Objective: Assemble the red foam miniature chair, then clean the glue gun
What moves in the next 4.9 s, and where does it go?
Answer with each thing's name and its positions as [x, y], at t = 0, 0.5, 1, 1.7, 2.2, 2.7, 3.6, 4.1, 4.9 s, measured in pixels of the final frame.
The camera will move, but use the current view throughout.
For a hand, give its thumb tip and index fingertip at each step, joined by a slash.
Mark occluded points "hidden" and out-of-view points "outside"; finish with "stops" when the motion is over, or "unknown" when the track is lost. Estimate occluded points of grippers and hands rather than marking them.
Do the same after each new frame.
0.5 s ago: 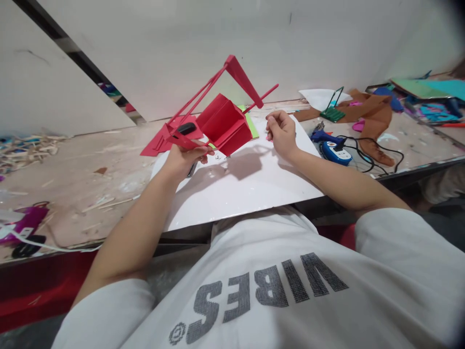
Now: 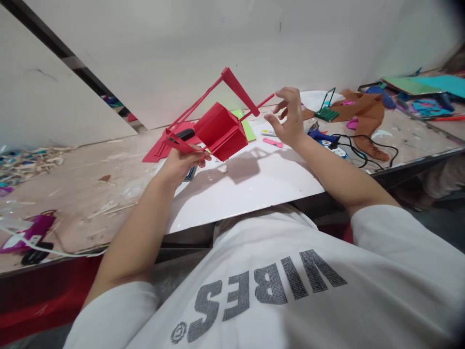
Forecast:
red foam miniature swing chair with frame: [219, 128] [222, 132] [223, 134] [224, 134] [232, 144] stops
left hand: [209, 155]/[201, 154] [208, 159]/[203, 156] [208, 160]/[203, 157] [211, 159]/[206, 158] [214, 162]/[210, 161] [216, 155]/[212, 160] [215, 161]/[210, 164] [212, 161]/[207, 159] [209, 164]/[211, 160]
right hand: [266, 118]/[269, 91] [261, 124]/[262, 110] [259, 127]/[264, 115] [258, 129]/[261, 113] [260, 126]/[262, 124] [259, 132]/[264, 126] [269, 150]/[273, 139] [266, 150]/[273, 145] [264, 138]/[271, 135]

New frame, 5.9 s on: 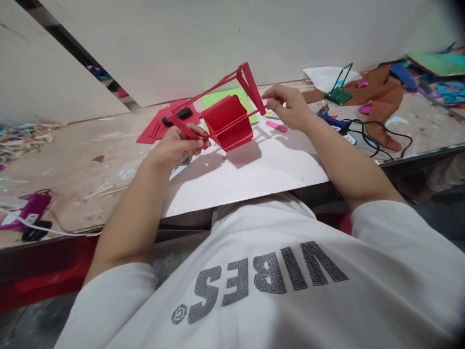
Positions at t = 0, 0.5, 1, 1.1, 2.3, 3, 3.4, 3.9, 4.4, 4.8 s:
right hand: [257, 105]/[261, 105] [255, 119]/[258, 93] [258, 114]/[258, 93] [258, 114]/[258, 93] [257, 116]/[267, 102] [262, 112]/[265, 96] [265, 107]/[269, 96] stops

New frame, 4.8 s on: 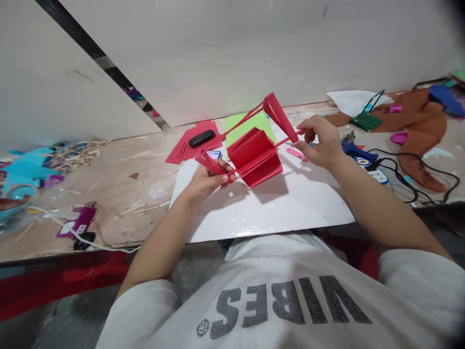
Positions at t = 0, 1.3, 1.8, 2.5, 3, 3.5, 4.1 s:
red foam miniature swing chair with frame: [252, 153] [253, 208] [251, 181] [256, 181] [250, 184] [256, 193] [266, 208]
left hand: [231, 177]/[229, 170] [233, 232]/[228, 227] [248, 221]/[239, 212] [253, 224]/[248, 210] [247, 223]/[241, 219] unknown
right hand: [289, 146]/[294, 130] [305, 179]/[306, 163] [250, 255]/[251, 246] [244, 229]/[239, 231] [273, 230]/[268, 230] [320, 180]/[314, 167] [314, 177]/[312, 180]

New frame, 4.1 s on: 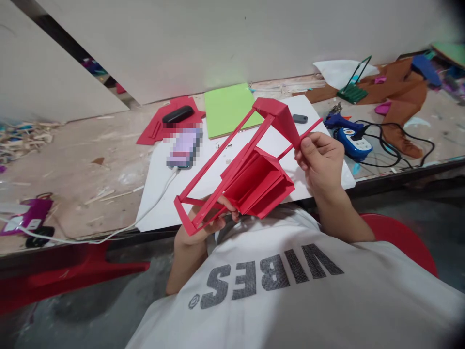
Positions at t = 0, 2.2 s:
red foam miniature swing chair with frame: [251, 178] [248, 197]
left hand: [222, 223]/[231, 213] [222, 227]/[225, 224]
right hand: [301, 136]/[299, 148] [309, 141]/[289, 156]

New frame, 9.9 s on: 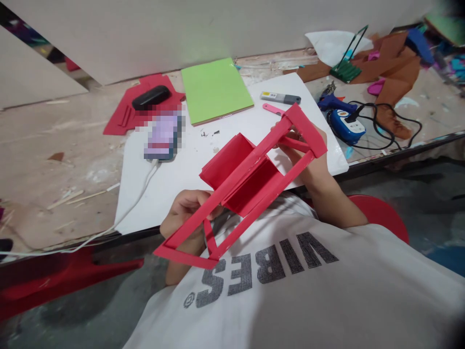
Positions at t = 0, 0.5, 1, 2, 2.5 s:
right hand: [274, 140]/[275, 132] [274, 138]/[278, 133] [281, 134]/[279, 120] [275, 138]/[279, 136] [275, 138]/[281, 134]

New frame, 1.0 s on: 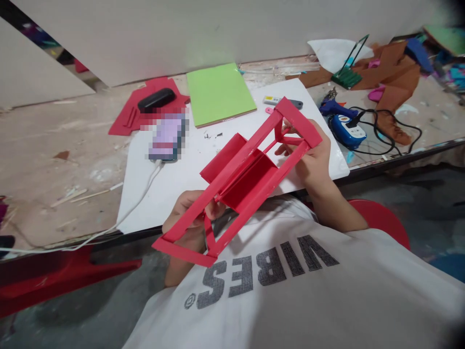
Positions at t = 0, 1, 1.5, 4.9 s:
red foam miniature swing chair with frame: [240, 177] [244, 180] [244, 180] [230, 160]
left hand: [199, 219]/[205, 216] [209, 222]/[215, 221] [204, 226]/[213, 221] [214, 212]/[217, 209]
right hand: [283, 138]/[281, 125] [277, 142]/[281, 140] [278, 142]/[284, 138] [264, 190]/[269, 155]

